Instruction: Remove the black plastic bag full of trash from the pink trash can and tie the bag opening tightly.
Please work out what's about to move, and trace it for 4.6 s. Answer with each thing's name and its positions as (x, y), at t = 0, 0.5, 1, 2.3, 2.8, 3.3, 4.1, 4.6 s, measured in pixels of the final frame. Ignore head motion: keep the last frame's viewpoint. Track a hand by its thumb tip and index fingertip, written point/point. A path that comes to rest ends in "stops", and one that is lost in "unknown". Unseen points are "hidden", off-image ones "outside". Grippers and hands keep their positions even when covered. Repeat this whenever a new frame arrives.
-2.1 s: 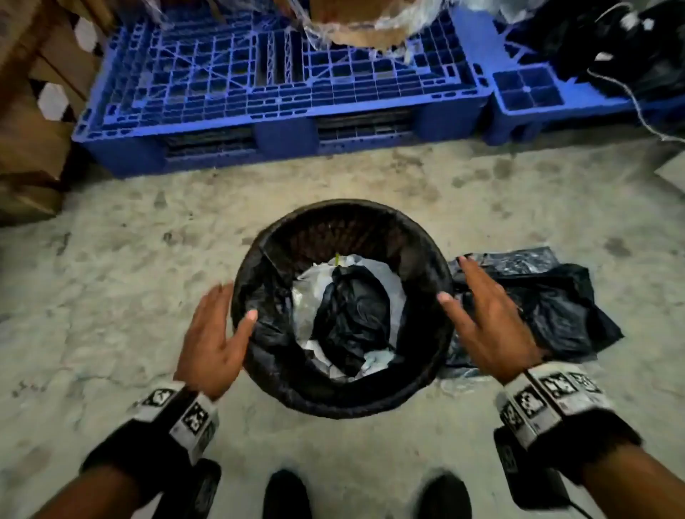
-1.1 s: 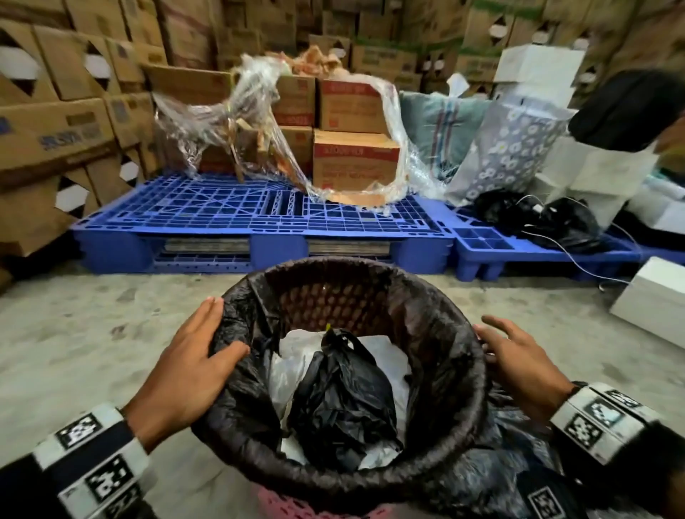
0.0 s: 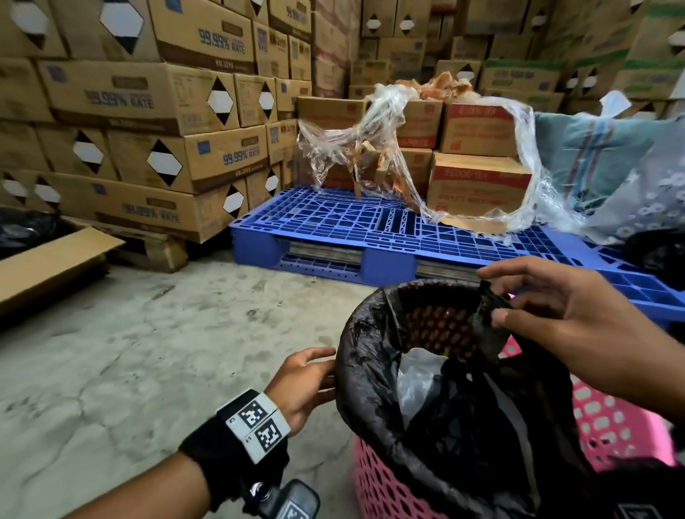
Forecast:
filled black trash bag: (460, 412) (464, 394) (561, 368) (508, 408) (528, 396) (497, 396) (506, 398) (488, 420)
left hand: (342, 361)/(341, 352) (338, 289)/(338, 276) (583, 222)/(580, 211) (457, 253)/(447, 283) (565, 293)/(537, 313) (504, 306)/(465, 323) (502, 282)/(489, 305) (446, 340)/(439, 344)
right hand: (490, 318)/(471, 284) (518, 299)/(500, 256) (532, 269)/(517, 251) (612, 320)/(611, 316) (568, 270)/(562, 266) (526, 326)/(523, 317) (527, 333)/(537, 305) (599, 363)/(610, 374)

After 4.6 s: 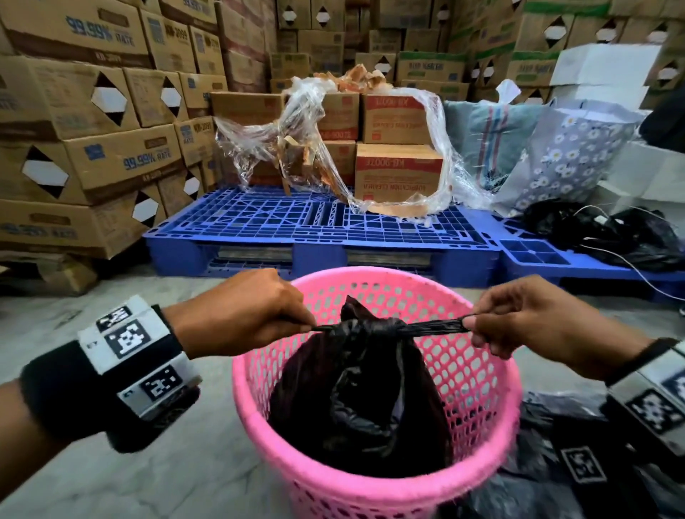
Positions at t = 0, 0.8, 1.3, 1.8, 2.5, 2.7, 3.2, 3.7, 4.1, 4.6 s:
filled black trash bag: (362, 396) (361, 405) (363, 399) (357, 402) (360, 405) (360, 408) (362, 405) (363, 404) (368, 377) (413, 17)
left hand: (320, 326)/(322, 331) (305, 288)/(293, 311) (377, 296)/(377, 318) (361, 323)/(346, 338) (364, 302)/(363, 321) (358, 312)/(364, 321) (296, 327)/(303, 334) (358, 324)/(370, 325) (347, 303)/(355, 305) (338, 0)/outside
right hand: (464, 325)/(471, 333) (451, 312)/(447, 314) (384, 275)/(374, 262) (373, 332)/(360, 333) (372, 309)/(377, 306) (380, 322)/(380, 318) (457, 352)/(450, 367) (402, 312)/(393, 295) (467, 370)/(454, 309) (620, 78)/(532, 114)

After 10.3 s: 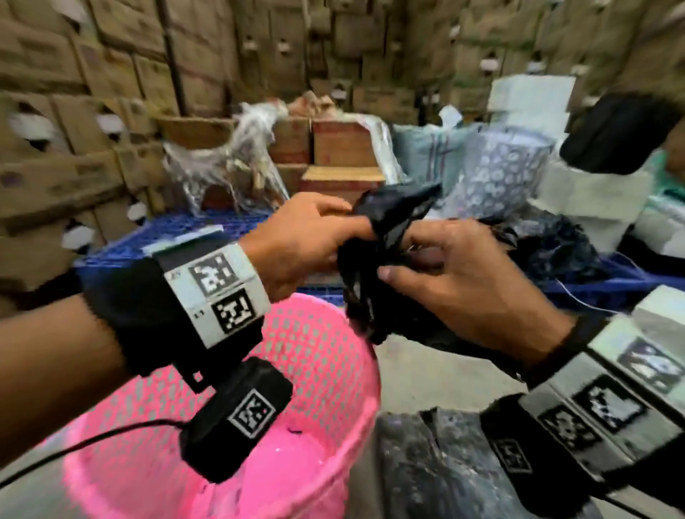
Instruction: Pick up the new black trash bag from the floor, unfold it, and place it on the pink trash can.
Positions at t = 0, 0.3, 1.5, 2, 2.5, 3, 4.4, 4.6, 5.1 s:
empty black trash bag: (396, 273) (204, 251) (152, 308) (232, 373) (186, 439) (172, 451) outside outside (207, 470)
left hand: (378, 232)/(384, 231) (226, 264)/(198, 248) (147, 327)/(161, 302) (187, 319)/(191, 314) (186, 363)/(183, 357) (133, 387)/(134, 379) outside outside (70, 396)/(80, 395)
right hand: (380, 268)/(381, 268) (266, 279)/(291, 181) (256, 285)/(244, 282) (305, 334)/(313, 311) (242, 383)/(237, 378) (280, 381)/(261, 380) (337, 448)/(341, 441) (356, 441)/(366, 439) (371, 391)/(365, 385)

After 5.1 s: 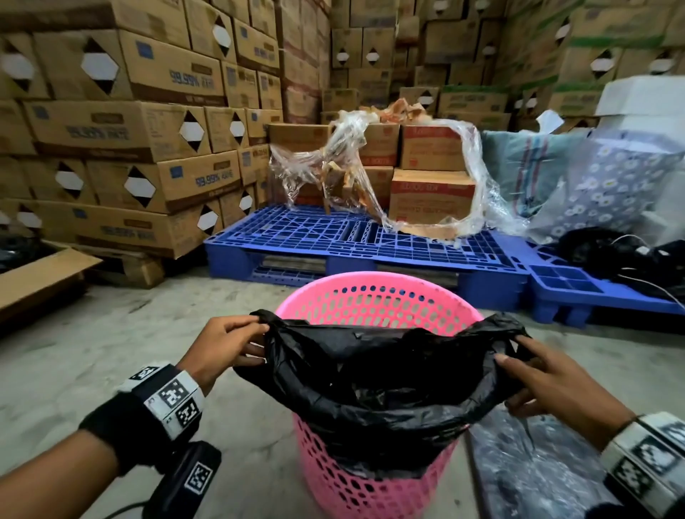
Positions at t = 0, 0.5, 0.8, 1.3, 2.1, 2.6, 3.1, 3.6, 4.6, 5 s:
pink perforated trash can: (377, 391) (377, 391) (377, 391) (377, 369) (370, 401) (365, 401) (349, 395) (358, 408) (385, 419) (395, 420)
empty black trash bag: (383, 385) (382, 380) (380, 376) (377, 369) (352, 384) (328, 369) (315, 332) (351, 350) (391, 371) (400, 399)
left hand: (265, 326)/(274, 326) (290, 328)/(293, 318) (292, 327)/(297, 300) (297, 318)/(295, 321) (319, 314)/(321, 286) (294, 435)/(299, 414) (363, 406)/(355, 361) (321, 443)/(322, 378) (302, 455)/(299, 446) outside/(296, 486)
right hand: (497, 359)/(493, 353) (482, 358)/(491, 332) (470, 345)/(471, 310) (464, 329)/(467, 348) (468, 400)/(489, 424) (452, 425)/(434, 404) (434, 413)/(437, 391) (441, 442)/(443, 416) (458, 466)/(476, 459) (490, 479)/(480, 482)

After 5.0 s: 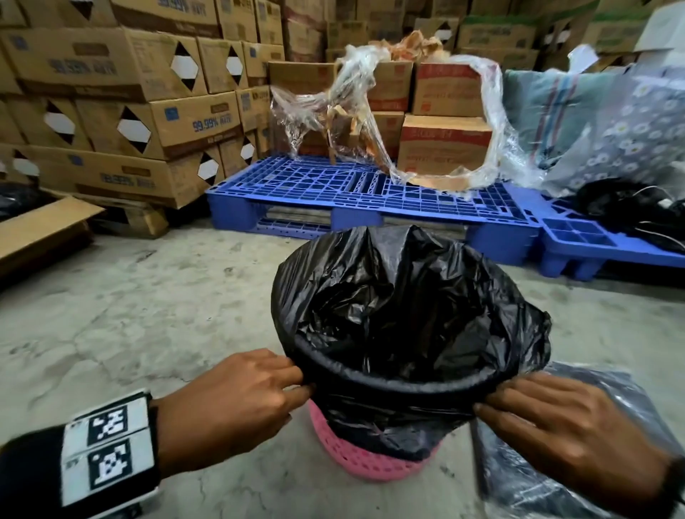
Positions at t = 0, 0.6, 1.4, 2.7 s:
left hand: (280, 445)/(302, 413) (332, 381)/(345, 322) (328, 307)/(328, 308) (320, 307)/(310, 328)
right hand: (491, 409)/(480, 413) (510, 401)/(495, 400) (413, 349)/(373, 281) (395, 339)/(373, 312)

